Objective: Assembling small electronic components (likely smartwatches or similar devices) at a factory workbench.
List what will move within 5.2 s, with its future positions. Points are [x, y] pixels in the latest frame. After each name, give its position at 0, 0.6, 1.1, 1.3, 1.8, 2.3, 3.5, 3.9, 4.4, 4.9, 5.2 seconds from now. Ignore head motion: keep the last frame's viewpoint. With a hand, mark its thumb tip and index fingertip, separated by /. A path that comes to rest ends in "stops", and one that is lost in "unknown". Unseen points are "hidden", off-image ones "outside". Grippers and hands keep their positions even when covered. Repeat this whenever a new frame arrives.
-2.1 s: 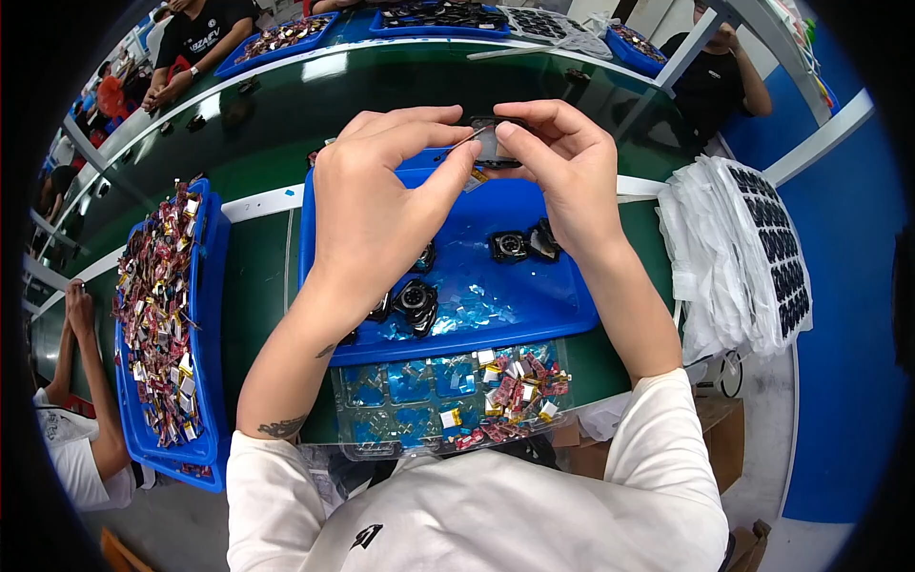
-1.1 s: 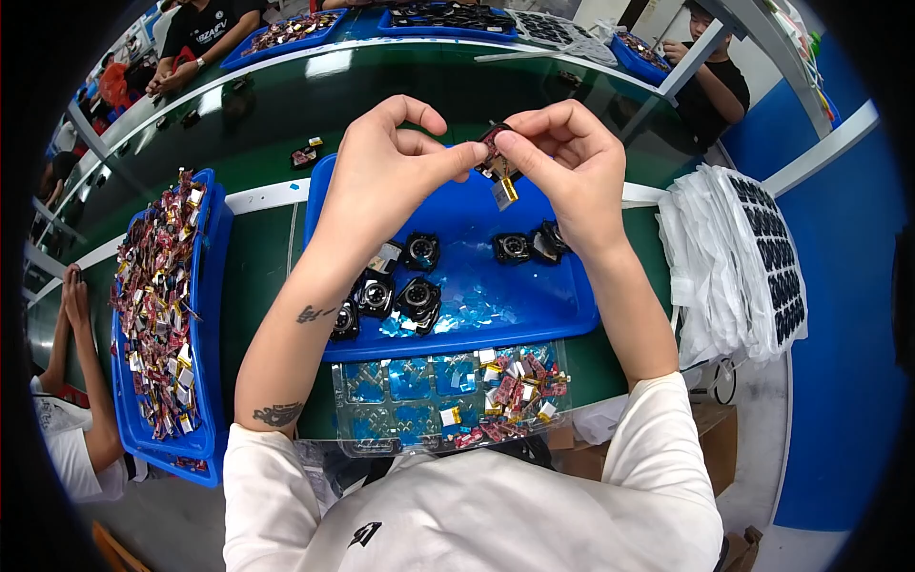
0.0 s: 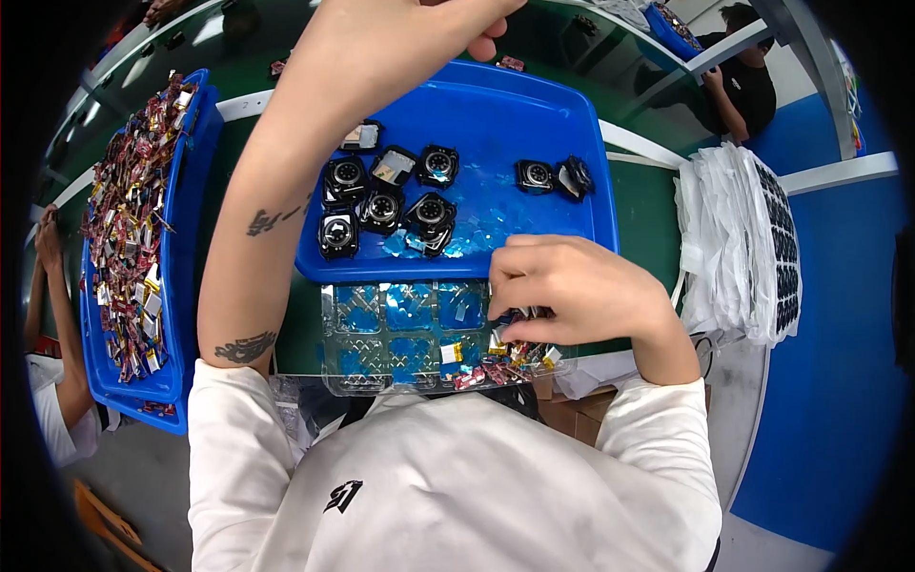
red circuit board with battery: [512, 320] [613, 244] [697, 49] [702, 52] [656, 56] [626, 26] outside [506, 5] [514, 0] [524, 1] [525, 18]
black smartwatch case: [535, 176] [535, 176] [535, 176] [535, 176] [535, 176] [535, 176] [535, 176] [529, 176] [506, 182] [560, 57] [582, 56]
left hand: outside/[491, 41] [565, 91]/[530, 95] [549, 92]/[544, 76] [549, 87]/[551, 74] [530, 70]/[523, 63] [525, 72]/[502, 56] [521, 30]/[512, 28] [523, 39]/[507, 37] [527, 36]/[510, 36] [524, 39]/[512, 37] [514, 47]/[506, 47]
right hand: [520, 323]/[506, 299] [547, 263]/[543, 215] [535, 110]/[580, 53] [574, 130]/[574, 58] [573, 80]/[555, 95] [592, 71]/[578, 56] [552, 148]/[548, 100] [533, 193]/[531, 162] [510, 205]/[499, 159] [549, 57]/[529, 47] [543, 64]/[532, 32]

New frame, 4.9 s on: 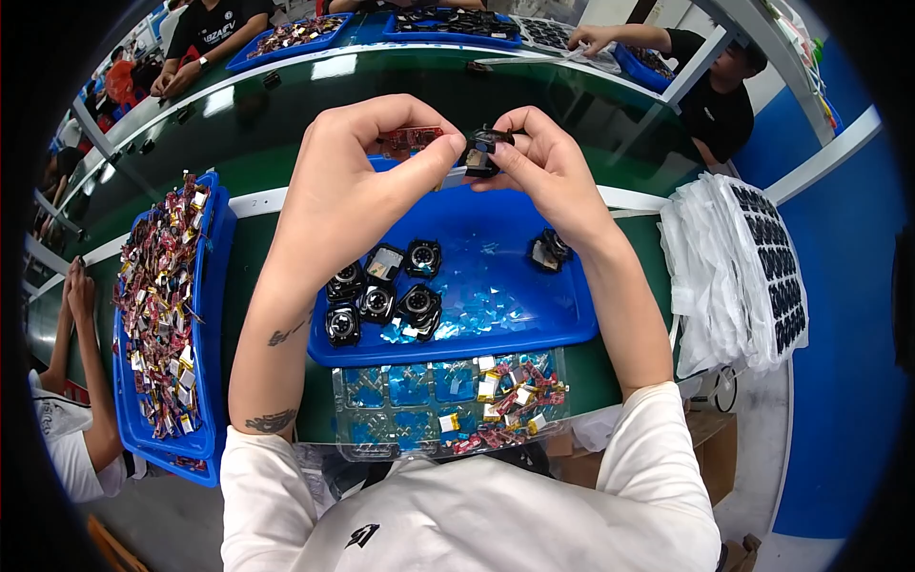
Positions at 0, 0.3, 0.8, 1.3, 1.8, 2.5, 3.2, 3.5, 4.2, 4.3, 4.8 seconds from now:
red circuit board with battery: [410, 140] [421, 150] [430, 158] [430, 161] [494, 154] [524, 113] [496, 174] hidden hidden hidden hidden
black smartwatch case: [486, 152] [498, 152] [488, 170] [479, 179] [514, 163] [534, 118] [499, 176] hidden hidden hidden hidden
red circuit board with battery: hidden hidden hidden hidden hidden hidden [519, 377] [500, 374] [475, 130] [480, 133] [474, 150]
left hand: [452, 142]/[445, 141] [448, 150]/[444, 149] [448, 160]/[444, 151] [456, 161]/[448, 151] [476, 165]/[471, 161] [453, 112]/[430, 138] [467, 125]/[450, 159] [502, 180]/[479, 182] [458, 152]/[445, 119] [456, 144]/[449, 120] [439, 154]/[441, 132]
right hand: [492, 143]/[474, 136] [482, 155]/[471, 123] [469, 174]/[456, 142] [477, 162]/[461, 142] [504, 147]/[494, 128] [529, 107]/[528, 100] [531, 355]/[523, 335] [530, 370]/[524, 356] [485, 166]/[492, 131] [485, 161]/[496, 135] [502, 162]/[504, 161]

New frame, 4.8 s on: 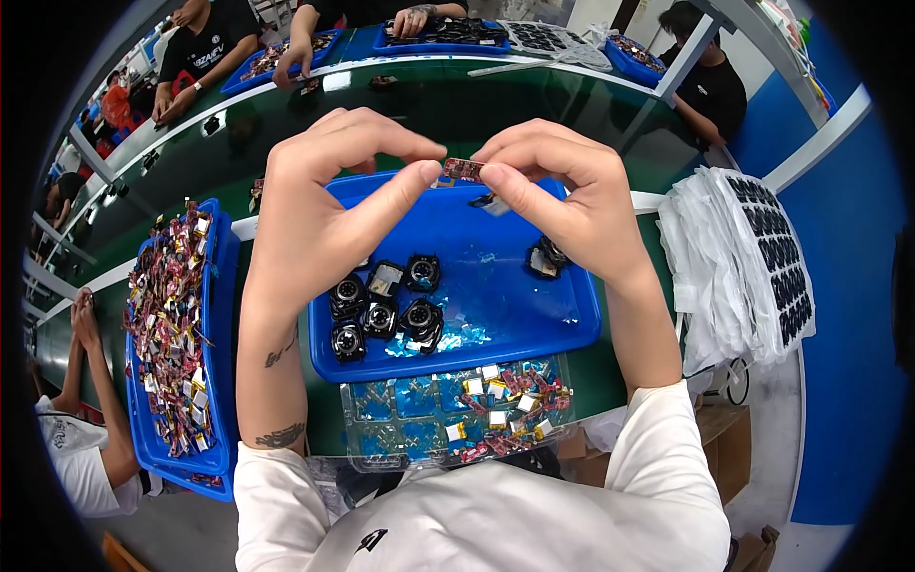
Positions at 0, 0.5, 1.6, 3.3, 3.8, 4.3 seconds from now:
red circuit board with battery: [462, 169] [464, 160] [457, 164] [416, 182] [419, 183] [422, 177]
black smartwatch case: [553, 252] [553, 252] [553, 252] [553, 252] [551, 224] [486, 165]
left hand: [428, 174]/[429, 153] [447, 166]/[427, 171] [446, 169]/[426, 168] [470, 182]/[464, 183] [467, 184]/[459, 187] [459, 169]/[456, 166]
right hand: [491, 178]/[493, 176] [475, 191]/[495, 170] [493, 175]/[491, 166] [519, 185]/[522, 178] [547, 217]/[528, 190] [496, 158]/[487, 127]

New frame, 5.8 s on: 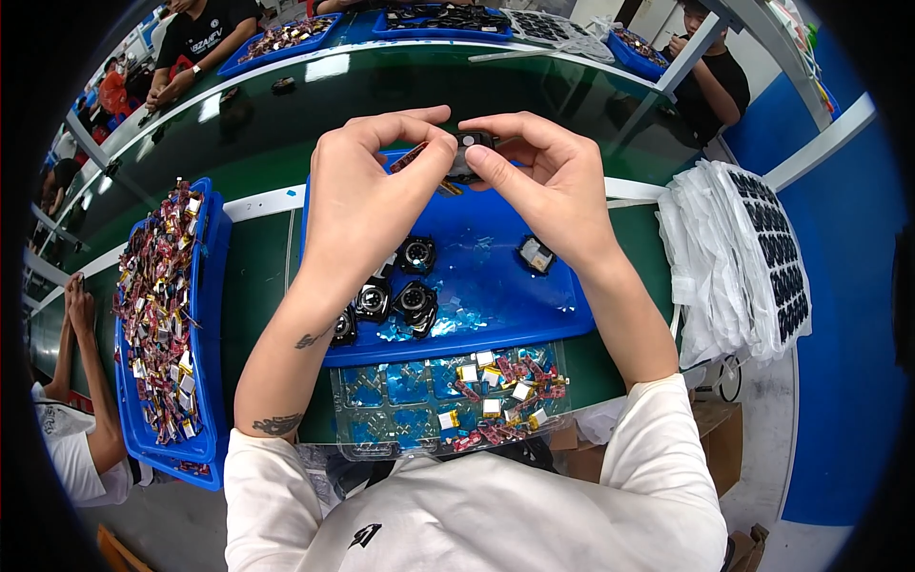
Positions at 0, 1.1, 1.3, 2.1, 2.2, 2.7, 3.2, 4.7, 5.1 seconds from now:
red circuit board with battery: [409, 156] [487, 144] [487, 146] [526, 142] [533, 137] [473, 145] stops
black smartwatch case: [473, 154] [503, 143] [506, 148] [534, 143] [539, 140] [478, 151] stops
red circuit board with battery: hidden hidden hidden hidden [458, 398] [453, 387] [435, 295] [419, 151] [414, 144]
left hand: [447, 142]/[441, 142] [477, 162]/[468, 156] [475, 155]/[465, 154] [416, 80]/[390, 135] [404, 70]/[381, 139] [455, 93]/[399, 172] [475, 237]/[461, 235] [468, 170]/[459, 166] [467, 161]/[461, 159]
right hand: [472, 156]/[466, 130] [502, 136]/[508, 124] [498, 145]/[512, 132] [534, 129]/[536, 130] [534, 130]/[539, 130] [489, 404]/[497, 383] [515, 270]/[517, 253] [496, 151]/[481, 166] [499, 162]/[494, 161]

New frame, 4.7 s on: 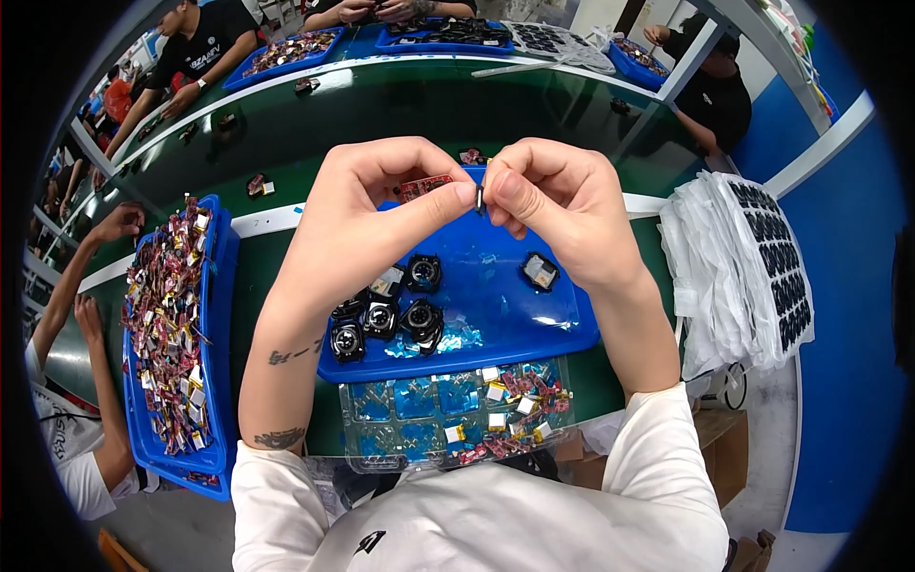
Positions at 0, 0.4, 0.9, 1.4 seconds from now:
black smartwatch case: [539, 270] [539, 270] [539, 270] [501, 221]
right hand: [496, 178]/[483, 191] [500, 188]/[495, 186] [537, 226]/[544, 207] [501, 212]/[495, 200]

